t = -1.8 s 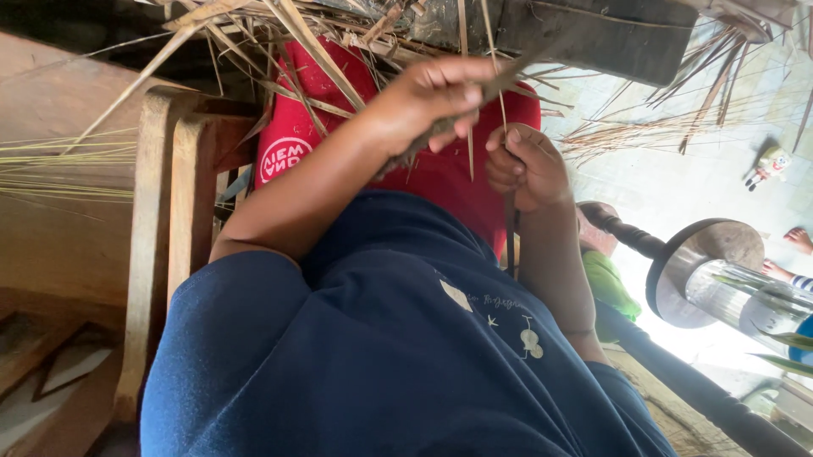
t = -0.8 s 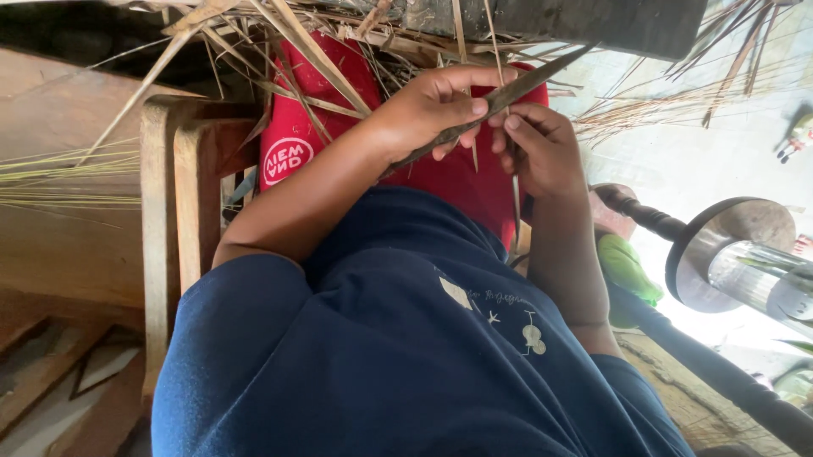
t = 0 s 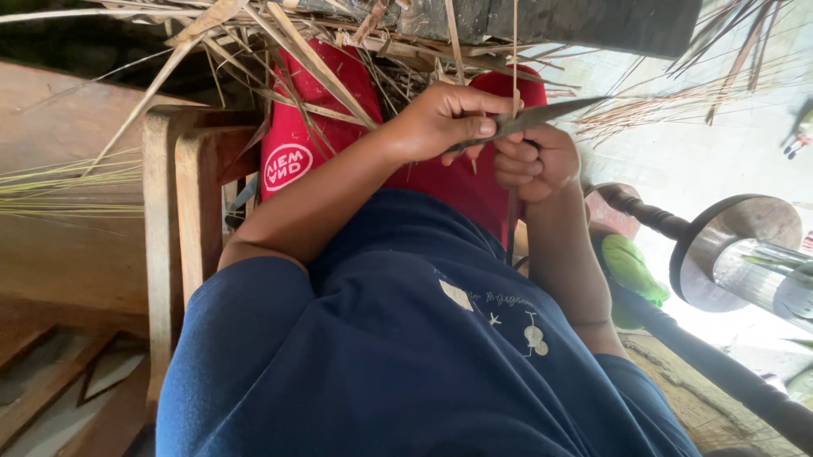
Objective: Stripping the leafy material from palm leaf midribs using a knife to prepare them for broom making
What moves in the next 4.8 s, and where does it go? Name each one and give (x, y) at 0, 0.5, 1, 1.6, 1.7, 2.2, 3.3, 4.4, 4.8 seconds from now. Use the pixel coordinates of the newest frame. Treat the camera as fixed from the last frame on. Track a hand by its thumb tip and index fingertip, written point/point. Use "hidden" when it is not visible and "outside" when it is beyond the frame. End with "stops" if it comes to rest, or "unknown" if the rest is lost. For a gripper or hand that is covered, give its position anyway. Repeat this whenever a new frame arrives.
long dark knife: (498, 127) (479, 86) (489, 120) (460, 104) (484, 121) (484, 132) (481, 127) (487, 119) (494, 100)
thin palm leaf midrib: (516, 83) (494, 62) (494, 82) (487, 73) (495, 76) (500, 80) (498, 79) (494, 84) (497, 70)
left hand: (494, 127)/(516, 104) (475, 94)/(494, 61) (483, 121)/(507, 101) (465, 99)/(486, 73) (481, 115)/(503, 90) (492, 120)/(505, 89) (483, 119)/(495, 87) (489, 114)/(505, 88) (493, 97)/(512, 75)
right hand: (515, 133)/(517, 141) (498, 109)/(490, 120) (499, 118)/(496, 135) (492, 113)/(481, 113) (493, 111)/(484, 118) (507, 113)/(502, 115) (506, 123)/(496, 135) (506, 110)/(504, 136) (510, 110)/(500, 128)

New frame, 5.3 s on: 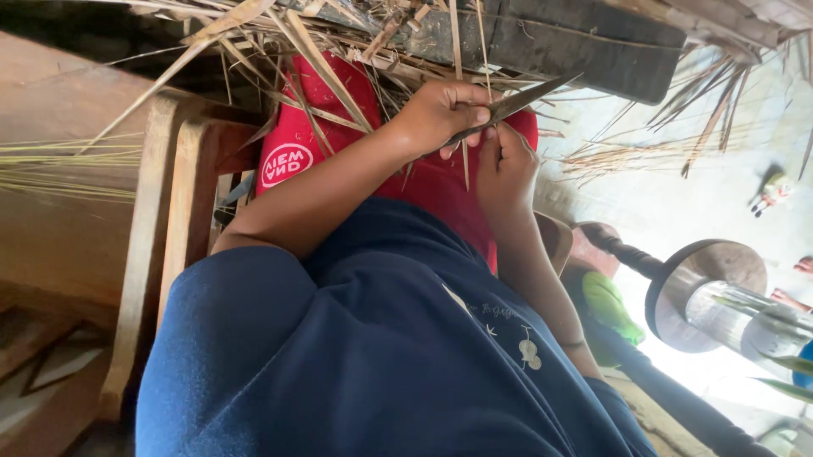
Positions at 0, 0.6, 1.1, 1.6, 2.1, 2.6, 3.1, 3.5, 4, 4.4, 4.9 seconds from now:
long dark knife: (489, 116) (451, 62) (314, 16) outside (14, 0) outside (420, 95) (415, 108) (427, 120) (430, 110) (434, 98)
thin palm leaf midrib: (488, 79) (465, 55) (422, 32) outside outside (608, 141) (432, 45) (424, 67) (437, 76) (436, 71) (443, 67)
left hand: (489, 111)/(502, 110) (451, 59)/(469, 40) outside outside outside outside (410, 92)/(434, 65) (414, 101)/(436, 77) (420, 121)/(446, 97) (420, 110)/(443, 87) (422, 101)/(444, 76)
right hand: (495, 132)/(483, 148) (484, 134)/(476, 127) (494, 128)/(484, 122) (532, 115)/(517, 113) (569, 112)/(554, 107) (643, 113)/(634, 101) (446, 91)/(458, 63) (438, 100)/(433, 102) (450, 113)/(434, 111) (452, 114)/(444, 120) (445, 106)/(444, 115)

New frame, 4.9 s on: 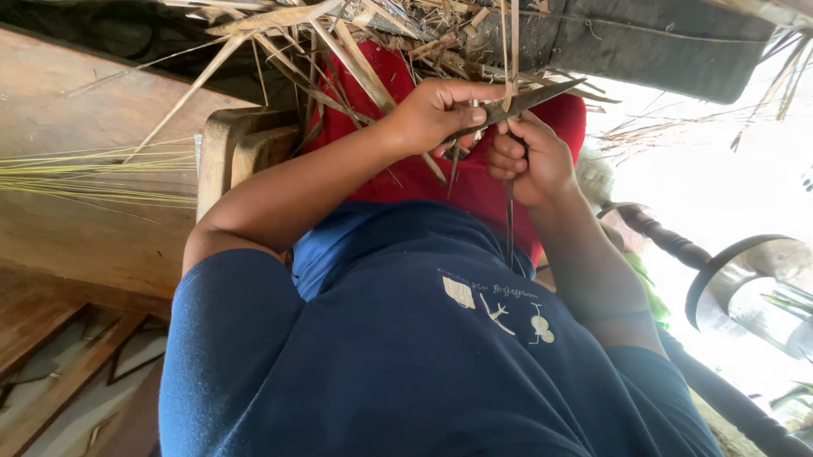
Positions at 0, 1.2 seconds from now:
right hand: (506, 120)/(505, 129) (515, 114)/(523, 113)

